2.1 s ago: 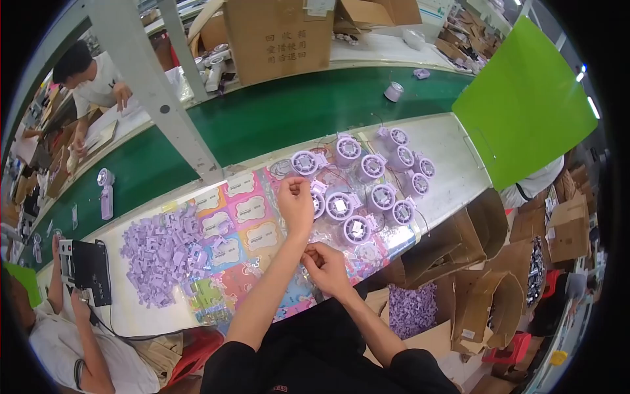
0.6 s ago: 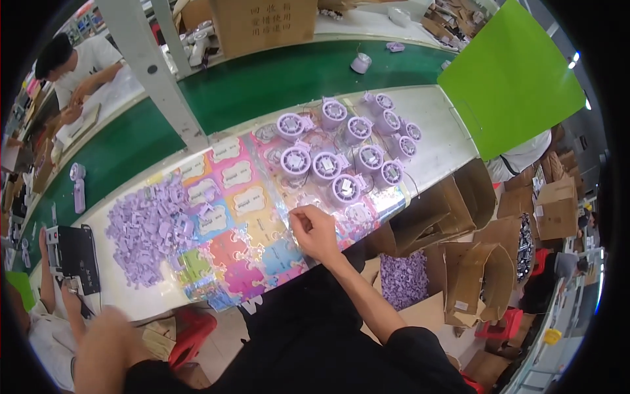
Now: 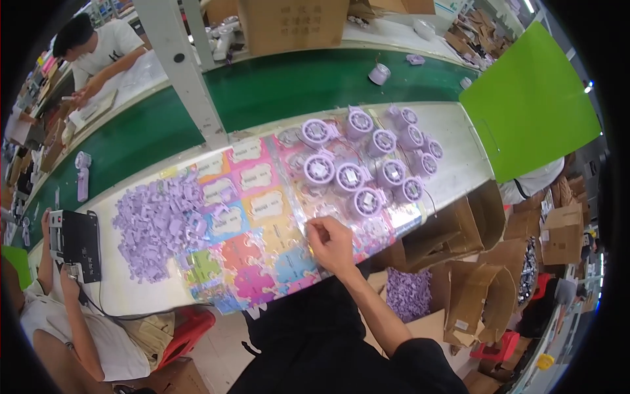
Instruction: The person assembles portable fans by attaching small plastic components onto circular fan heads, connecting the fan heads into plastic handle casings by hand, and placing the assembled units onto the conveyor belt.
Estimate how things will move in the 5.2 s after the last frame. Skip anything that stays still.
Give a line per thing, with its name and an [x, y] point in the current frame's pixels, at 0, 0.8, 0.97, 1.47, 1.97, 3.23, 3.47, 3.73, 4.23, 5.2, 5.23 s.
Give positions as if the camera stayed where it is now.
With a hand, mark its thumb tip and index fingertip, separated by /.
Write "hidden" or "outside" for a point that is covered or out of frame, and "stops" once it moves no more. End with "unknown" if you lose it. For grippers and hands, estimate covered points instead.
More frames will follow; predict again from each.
purple round fan head: [379, 74] [379, 74] [379, 74] [379, 74] [379, 74] [321, 81] [290, 145] [270, 233] [264, 249] [257, 232] [257, 232]
left hand: [62, 256]/[62, 247] [69, 273]/[67, 263] [60, 281]/[57, 270] [58, 304]/[54, 286] unknown
right hand: [311, 228]/[311, 225] [309, 229]/[309, 225] [308, 230]/[309, 226] [306, 234]/[307, 231] [309, 232]/[310, 229] [324, 92]/[324, 67] [295, 153]/[290, 128] [264, 206]/[277, 213] [252, 200]/[246, 184] [292, 201]/[287, 178] [294, 205]/[290, 182]

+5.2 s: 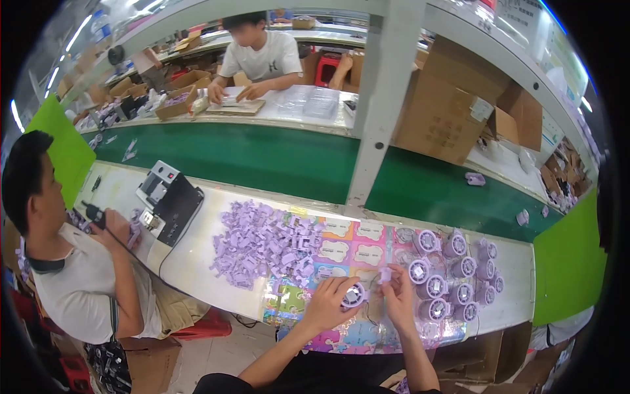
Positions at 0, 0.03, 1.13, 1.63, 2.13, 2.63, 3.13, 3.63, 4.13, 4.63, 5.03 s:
purple round fan head: [351, 295] [352, 295] [354, 293] [354, 301] [359, 308] [364, 311] [401, 281] [416, 262] [414, 270] [409, 291] [420, 315]
small purple plastic clip: [385, 275] [383, 277] [364, 290] [359, 298] [351, 310] [341, 305] [376, 291] [368, 299] [371, 296] [375, 302] [378, 307]
purple fan handle casing: [475, 178] [475, 178] [475, 178] [475, 178] [475, 178] [475, 178] [475, 178] [455, 160] [466, 185] [458, 243] [421, 271]
left hand: [360, 303]/[356, 278] [360, 303]/[356, 279] [353, 304]/[350, 279] [353, 312]/[343, 290] [344, 309]/[343, 301] [330, 305]/[333, 300] [406, 217]/[405, 212] [420, 171]/[418, 151] [426, 200]/[419, 178] [374, 257]/[372, 225] [349, 296]/[352, 262]
right hand: [383, 283]/[388, 264] [382, 286]/[388, 267] [369, 298]/[369, 290] [360, 303]/[363, 290] [349, 315]/[349, 300] [339, 314]/[340, 297] [376, 294]/[382, 286] [371, 301]/[378, 291] [371, 301]/[378, 291] [345, 305]/[368, 280] [384, 340]/[380, 319]

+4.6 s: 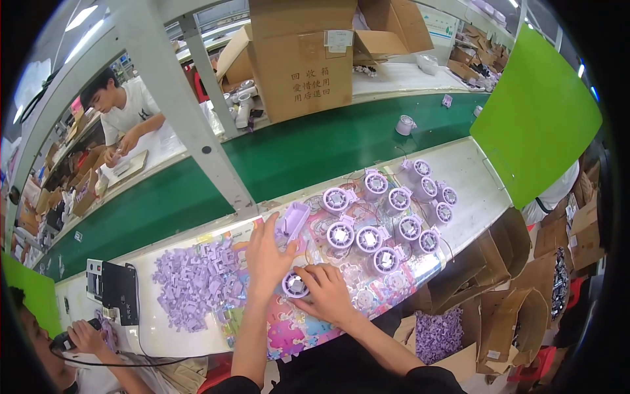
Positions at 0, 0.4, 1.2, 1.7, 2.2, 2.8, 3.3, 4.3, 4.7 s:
purple round fan head: [295, 285] [340, 296] [339, 297] [327, 300] [186, 216] [206, 173] [184, 169] stops
purple fan handle casing: [291, 223] [290, 261] [308, 296] [298, 299] [176, 245] [212, 200] [188, 196] stops
left hand: [294, 243]/[275, 215] [294, 291]/[278, 258] [310, 306]/[314, 278] [316, 305]/[313, 287] [185, 239]/[182, 231] [214, 186]/[208, 193] [228, 241]/[226, 227] [300, 216]/[298, 216] [263, 208]/[270, 209]
right hand: [293, 301]/[298, 270] [353, 314]/[334, 298] [352, 305]/[327, 289] [344, 306]/[316, 294] [309, 284]/[309, 276] [312, 282]/[314, 278] [313, 281]/[313, 277] [297, 264]/[307, 230] [277, 216]/[270, 200]

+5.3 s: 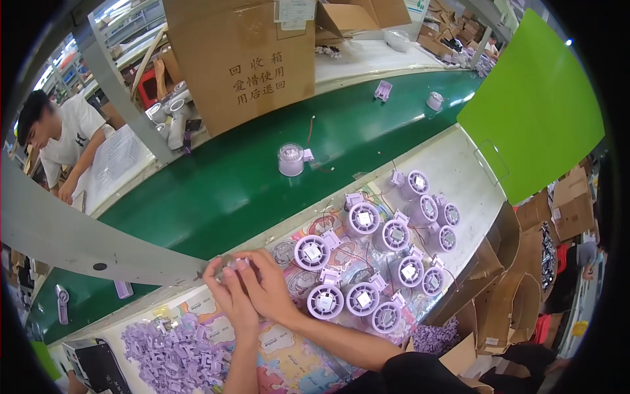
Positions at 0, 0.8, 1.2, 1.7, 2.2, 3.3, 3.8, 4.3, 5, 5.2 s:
purple round fan head: [290, 160] [279, 172] [243, 274] [225, 316] [228, 316] [222, 322] [219, 341] [371, 272] [364, 262] [362, 261]
small purple plastic clip: [234, 264] hidden hidden [277, 242] [236, 284] [220, 297] [210, 329] hidden hidden hidden
left hand: [225, 270]/[218, 261] [278, 179]/[283, 161] [193, 253]/[219, 227] [237, 304]/[217, 288] [239, 309]/[222, 288] [215, 308]/[215, 300] [203, 342]/[193, 331] [390, 265]/[378, 257] [374, 270]/[372, 247] [372, 266]/[370, 246]
right hand: [239, 266]/[235, 257] [235, 275]/[238, 255] [256, 252]/[258, 241] [285, 243]/[282, 235] [235, 286]/[233, 274] [223, 297]/[221, 288] [219, 288]/[218, 301] [214, 311]/[216, 309] [213, 317]/[219, 315] [215, 317]/[222, 314]

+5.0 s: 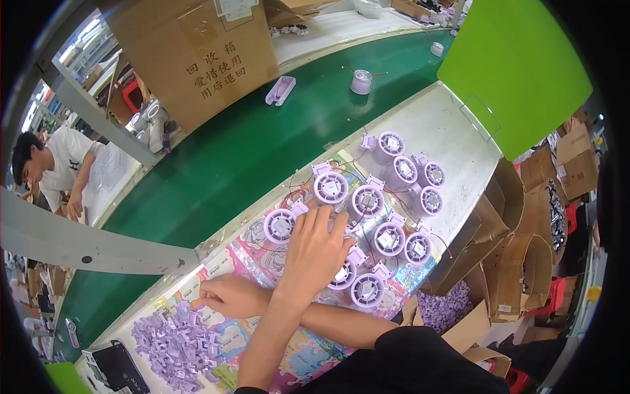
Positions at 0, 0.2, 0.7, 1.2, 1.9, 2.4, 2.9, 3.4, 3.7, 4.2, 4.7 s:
purple round fan head: [335, 232] [333, 232] [322, 238] stops
purple fan handle casing: [281, 91] [281, 91] [281, 91] [260, 104] [239, 113] [231, 131] [192, 254] [280, 324] [293, 337] [296, 336] [304, 337]
purple round fan head: [298, 277] [298, 277] [298, 277] [298, 277] [298, 277] [298, 277] [298, 277] [297, 272] [319, 307] [342, 333] [334, 324]
left hand: [351, 240]/[344, 216] [347, 237]/[342, 215] [282, 173]/[281, 174] [257, 125]/[245, 104] [246, 133]/[240, 128] [235, 149]/[230, 149] [222, 287]/[215, 286] [313, 343]/[305, 338] [289, 351]/[292, 332] [303, 353]/[292, 326] [313, 353]/[300, 324]
right hand: [203, 302]/[209, 300] [205, 301]/[212, 298] [213, 281]/[214, 272] [210, 306]/[201, 296] [202, 300]/[195, 292] [210, 307]/[201, 303] [248, 320]/[244, 317] [294, 287]/[294, 261] [321, 333]/[318, 277] [349, 347]/[321, 339] [343, 347]/[312, 348]

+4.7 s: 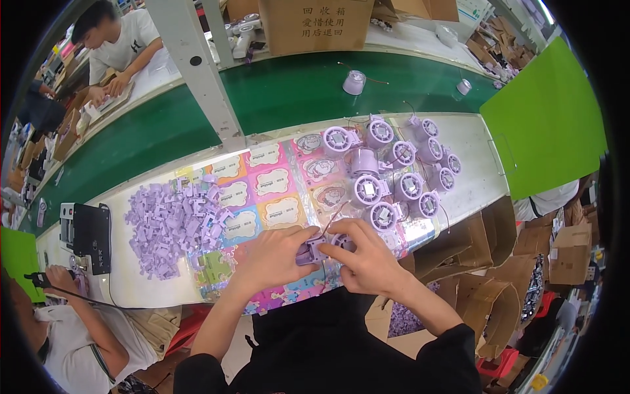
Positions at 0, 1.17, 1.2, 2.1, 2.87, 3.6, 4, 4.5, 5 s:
purple fan handle casing: [306, 253] [301, 149] [300, 142] [244, 113] stops
purple round fan head: [342, 246] [322, 115] [321, 108] [244, 84] stops
purple round fan head: [354, 83] [354, 83] [354, 83] [312, 68] [248, 155] [259, 160] [245, 154] [238, 156] [255, 156]
small purple plastic clip: hidden hidden hidden hidden hidden hidden hidden [315, 142] [310, 159]
left hand: [314, 265]/[315, 232] [310, 143]/[306, 131] [311, 132]/[307, 122] [322, 96]/[325, 80] [303, 162]/[294, 146] [305, 154]/[305, 148] [282, 149]/[291, 146] [274, 150]/[290, 149] [282, 158]/[291, 155]
right hand: [347, 264]/[325, 249] [318, 236]/[318, 223] [317, 236]/[318, 225] [314, 237]/[316, 230] [312, 233]/[312, 228] [230, 188]/[225, 181] [214, 191]/[207, 184] [321, 151]/[313, 135] [308, 163]/[307, 143]

